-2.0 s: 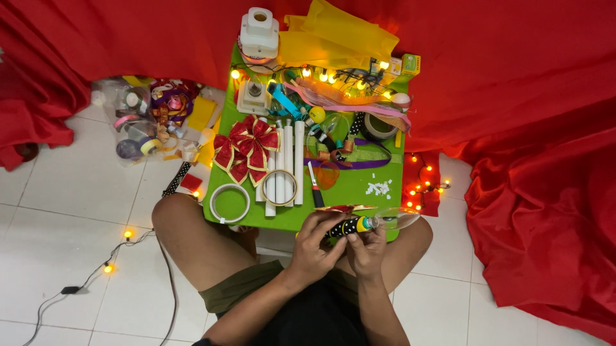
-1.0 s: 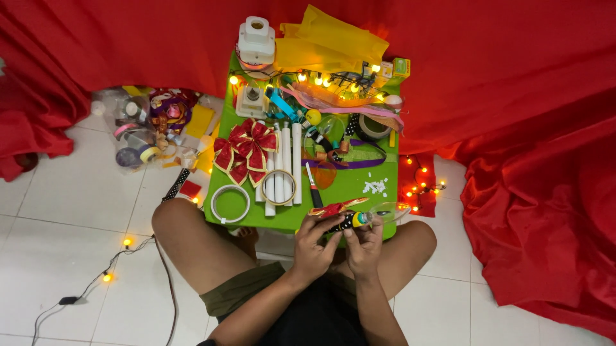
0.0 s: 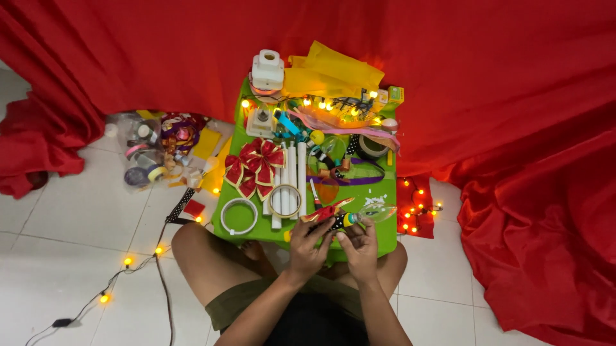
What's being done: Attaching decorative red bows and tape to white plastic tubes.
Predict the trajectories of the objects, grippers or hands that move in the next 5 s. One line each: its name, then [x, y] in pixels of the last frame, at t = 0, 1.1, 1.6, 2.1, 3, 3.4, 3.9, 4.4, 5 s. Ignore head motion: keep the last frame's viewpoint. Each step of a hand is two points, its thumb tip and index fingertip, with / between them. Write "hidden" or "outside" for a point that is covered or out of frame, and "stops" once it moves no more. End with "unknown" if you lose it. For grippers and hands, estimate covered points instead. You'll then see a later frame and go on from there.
polka-dot wrapped tube with red bow and clear bulb: [338, 221] [360, 215] [348, 218] [366, 213] [394, 126] [380, 126] [379, 128] [389, 117] [340, 183]
left hand: [335, 228]/[336, 218] [324, 237]/[318, 209] [327, 241]/[326, 226] [334, 251]/[328, 220] [295, 241]/[296, 230] [296, 240]/[295, 228] [297, 242]/[297, 229] [295, 245]/[295, 233] [342, 216]/[327, 197]
right hand: [340, 236]/[355, 221] [373, 210]/[375, 194] [358, 216]/[361, 197] [376, 206]/[378, 189] [417, 120]/[403, 98] [391, 118]/[387, 106] [386, 121]/[381, 109] [399, 116]/[403, 101] [346, 192]/[359, 182]

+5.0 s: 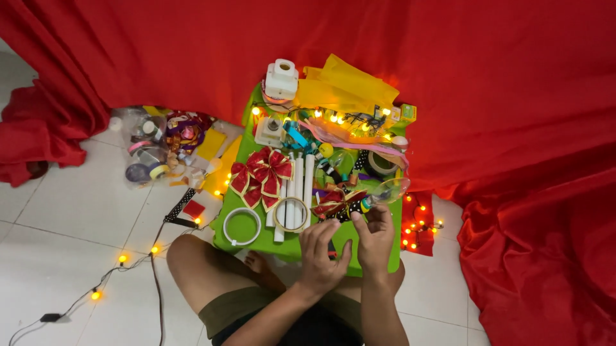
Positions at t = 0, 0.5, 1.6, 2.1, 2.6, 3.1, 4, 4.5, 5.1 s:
polka-dot wrapped tube with red bow and clear bulb: [348, 207] [349, 219] [343, 218] [339, 218] [337, 217] [338, 216] [354, 222] [355, 225] [344, 220]
left hand: [350, 241]/[337, 222] [353, 233]/[341, 216] [348, 229]/[344, 218] [345, 228]/[344, 222] [341, 227]/[343, 220] [338, 225]/[342, 220] [343, 282]/[348, 272] [313, 252]/[327, 244] [336, 261]/[337, 241]
right hand: [355, 217]/[368, 207] [356, 231]/[371, 219] [358, 226]/[362, 216] [353, 225]/[362, 219] [351, 223]/[360, 219] [349, 222]/[359, 218] [358, 225]/[367, 204] [355, 219]/[351, 190] [359, 203]/[340, 189]

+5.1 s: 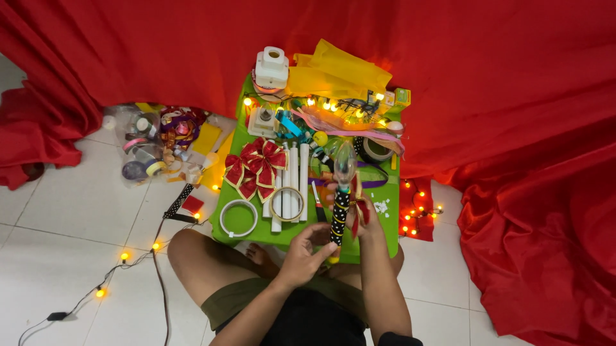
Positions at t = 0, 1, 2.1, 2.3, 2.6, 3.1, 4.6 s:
polka-dot wrapped tube with red bow and clear bulb: [341, 208] [340, 201] [355, 146] [360, 139] [365, 139] [364, 142] [358, 141]
left hand: [334, 248]/[334, 229] [340, 224]/[335, 206] [359, 135]/[350, 128] [358, 127]/[351, 120] [365, 125]/[360, 120] [368, 137]/[363, 132] [361, 138]/[354, 135]
right hand: [355, 191]/[336, 177] [342, 234]/[342, 213] [367, 164]/[377, 143] [387, 164]/[396, 152] [396, 183]/[400, 175] [404, 192]/[409, 185] [403, 199]/[407, 192]

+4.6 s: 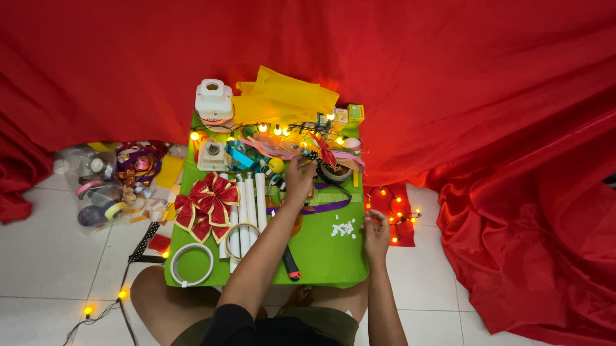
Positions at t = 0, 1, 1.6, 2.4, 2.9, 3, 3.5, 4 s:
thin tan tape roll: [243, 241] [243, 241] [243, 241] [243, 241] [243, 241] [243, 241] [238, 237] [267, 265]
left hand: [314, 161]/[308, 158] [321, 160]/[316, 155] [313, 160]/[309, 155] [276, 200]/[281, 186] [179, 252]/[178, 244] [187, 256]/[186, 248] [234, 261]/[232, 257] [250, 294]/[247, 293]
right hand: [368, 219]/[372, 211] [365, 220]/[369, 212] [364, 221]/[367, 213] [364, 221]/[366, 215] [340, 231]/[341, 225] [310, 241]/[310, 235] [266, 255]/[263, 247] [296, 251]/[292, 246]

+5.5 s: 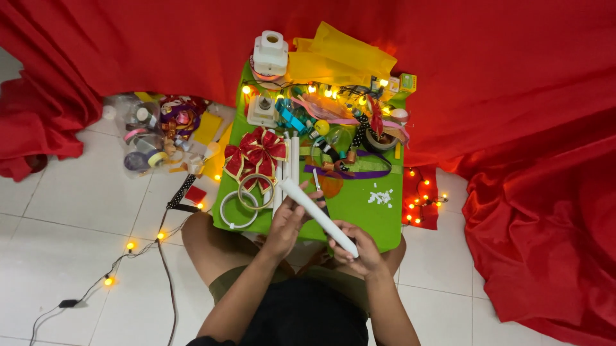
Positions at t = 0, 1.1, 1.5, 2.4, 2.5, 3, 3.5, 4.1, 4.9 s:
white plastic tube: [321, 218] [297, 178] [293, 160] stops
white plastic tube: [295, 169] [295, 169] [295, 169] [308, 189] [312, 189] [325, 190] [325, 191] [361, 195] [356, 196]
white plastic tube: [287, 170] [287, 170] [287, 170] [302, 193] [305, 193] [316, 202] [317, 204] [291, 195] [296, 192]
left hand: [301, 207]/[305, 182] [270, 226]/[273, 220] [273, 227]/[277, 221] [315, 215]/[305, 202] [318, 218]/[306, 204] [327, 233]/[322, 213] [326, 235]/[323, 214] [297, 223]/[298, 204] [297, 218]/[290, 201]
right hand: [346, 230]/[330, 223] [306, 195]/[314, 183] [293, 193]/[301, 190] [316, 207]/[318, 204] [320, 207]/[319, 204] [328, 214]/[328, 202] [332, 216]/[328, 204] [370, 209]/[350, 199] [363, 211]/[345, 199]

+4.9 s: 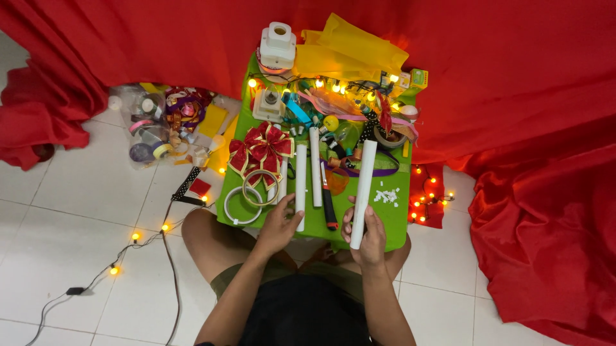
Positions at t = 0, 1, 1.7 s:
white plastic tube: [363, 194] [373, 194] [377, 195]
left hand: [301, 214]/[295, 196] [293, 218]/[307, 198] [300, 206]/[300, 181]
right hand: [370, 208]/[351, 196] [378, 206]/[364, 195] [381, 207]/[367, 197]

